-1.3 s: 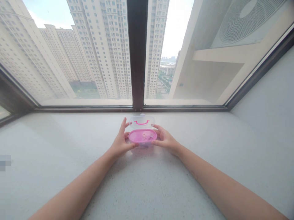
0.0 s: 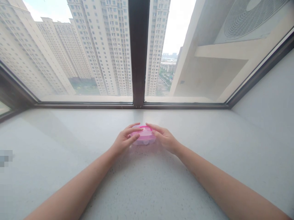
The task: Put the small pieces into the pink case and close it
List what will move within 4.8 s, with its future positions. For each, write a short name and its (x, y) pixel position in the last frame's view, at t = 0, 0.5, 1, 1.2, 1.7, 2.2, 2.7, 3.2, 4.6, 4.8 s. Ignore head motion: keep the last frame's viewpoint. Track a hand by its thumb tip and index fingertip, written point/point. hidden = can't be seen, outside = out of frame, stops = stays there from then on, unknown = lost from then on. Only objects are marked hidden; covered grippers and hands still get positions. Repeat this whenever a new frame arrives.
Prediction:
pink and clear plastic case: (144, 135) (143, 135) (144, 135) (144, 135) (144, 135) (142, 135) (142, 134) (142, 135) (181, 115) (181, 116)
left hand: (140, 135)/(144, 130) (142, 134)/(146, 131) (144, 137)/(145, 132) (143, 139)/(144, 132) (144, 139)/(146, 132) (144, 140)/(147, 130) (144, 140)/(148, 130) (145, 140)/(148, 129) (126, 125)/(116, 114) (126, 127)/(118, 117)
right hand: (152, 131)/(146, 124) (152, 133)/(145, 125) (146, 142)/(144, 125) (146, 144)/(144, 125) (146, 142)/(144, 127) (145, 143)/(143, 124) (145, 141)/(143, 125) (145, 139)/(143, 125) (178, 120)/(186, 112) (177, 120)/(188, 112)

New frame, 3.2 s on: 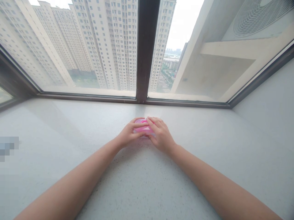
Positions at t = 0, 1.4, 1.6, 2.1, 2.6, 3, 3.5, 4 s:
pink and clear plastic case: (145, 128) (182, 112) (183, 113) stops
left hand: (147, 133)/(151, 123) (128, 119)/(119, 108) (129, 120)/(120, 111) (130, 123)/(123, 115) (131, 125)/(126, 121) (130, 126)/(126, 120) (130, 126)/(126, 120) (131, 124)/(127, 129)
right hand: (147, 133)/(146, 119) (179, 117)/(188, 109) (178, 117)/(190, 109) (168, 120)/(169, 115) (158, 125)/(165, 131) (157, 126)/(161, 132) stops

